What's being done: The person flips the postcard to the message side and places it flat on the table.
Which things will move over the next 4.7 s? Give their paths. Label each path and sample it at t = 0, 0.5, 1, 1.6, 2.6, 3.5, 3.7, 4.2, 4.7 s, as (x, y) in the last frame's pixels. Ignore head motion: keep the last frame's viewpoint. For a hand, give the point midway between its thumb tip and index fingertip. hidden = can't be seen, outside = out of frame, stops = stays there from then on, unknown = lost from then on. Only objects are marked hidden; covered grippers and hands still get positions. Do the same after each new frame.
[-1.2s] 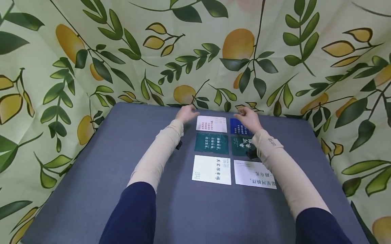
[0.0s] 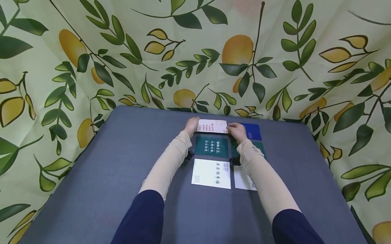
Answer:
left hand: (201, 116) (200, 114) (197, 114) (200, 126) (200, 128) (230, 124) (232, 127) (232, 127) (232, 124)
right hand: (230, 125) (230, 120) (230, 116) (226, 131) (227, 130) (264, 128) (270, 130) (271, 130) (267, 130)

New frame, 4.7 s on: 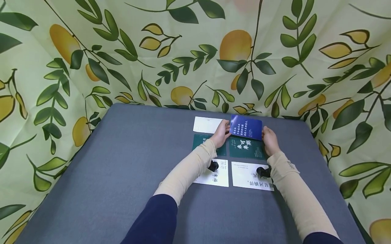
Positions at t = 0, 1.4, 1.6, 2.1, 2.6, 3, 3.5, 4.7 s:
left hand: (231, 122) (232, 125) (235, 130) (238, 135) (236, 136) (234, 132) (218, 134) (197, 142)
right hand: (266, 128) (261, 129) (261, 130) (260, 134) (259, 133) (257, 133) (241, 138) (227, 145)

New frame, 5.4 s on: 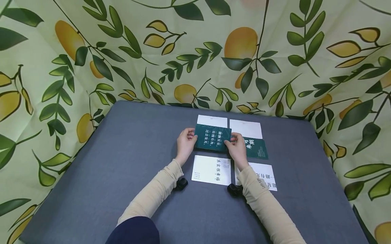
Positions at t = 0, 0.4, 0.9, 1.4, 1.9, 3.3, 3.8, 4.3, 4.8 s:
green postcard with large calligraphy: (254, 148) (254, 148) (254, 148) (254, 148) (254, 148) (248, 146) (249, 146) (248, 146) (247, 142)
left hand: (197, 133) (197, 130) (199, 132) (200, 138) (200, 142) (239, 141) (241, 144) (239, 144) (233, 140)
right hand: (231, 137) (234, 133) (232, 134) (226, 142) (225, 144) (260, 140) (268, 145) stops

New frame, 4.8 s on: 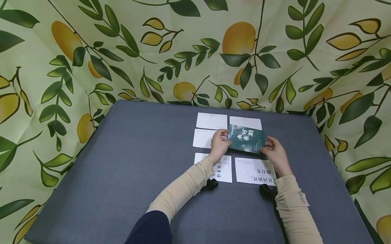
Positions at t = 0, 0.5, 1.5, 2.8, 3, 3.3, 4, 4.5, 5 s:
white postcard with green calligraphy: (219, 169) (219, 169) (219, 169) (219, 169) (219, 169) (219, 169) (219, 169) (206, 168) (210, 160)
left hand: (233, 137) (233, 134) (236, 137) (237, 145) (238, 146) (239, 146) (212, 159) (202, 161) (196, 159)
right hand: (269, 142) (272, 138) (274, 140) (265, 146) (266, 147) (266, 146) (239, 159) (232, 165) (232, 166)

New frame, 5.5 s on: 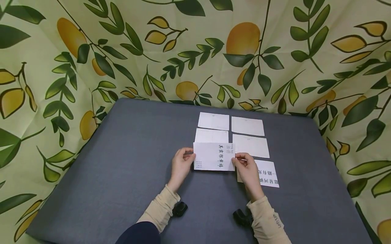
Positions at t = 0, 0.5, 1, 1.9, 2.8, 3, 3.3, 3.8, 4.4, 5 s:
white postcard with green calligraphy: (214, 157) (215, 154) (213, 154) (209, 162) stops
white postcard with black text: (263, 174) (263, 174) (263, 174) (263, 174) (263, 174) (263, 174) (256, 173) (254, 174) (254, 168) (256, 161)
left hand: (196, 153) (195, 150) (197, 156) (198, 163) (216, 164) (232, 169) (244, 173) (239, 170) (235, 163) (239, 158)
right hand: (236, 158) (237, 153) (235, 156) (227, 163) (244, 160) (258, 162) (275, 167) (276, 173) (279, 169) (283, 161)

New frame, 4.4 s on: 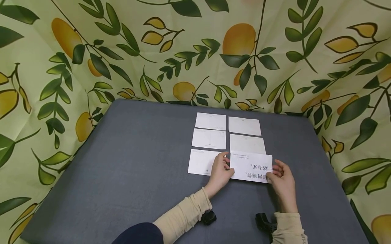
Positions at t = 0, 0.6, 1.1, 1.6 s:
white postcard with black text: (251, 167) (254, 160) (255, 159) (250, 165)
right hand: (276, 168) (280, 160) (282, 161) (271, 169)

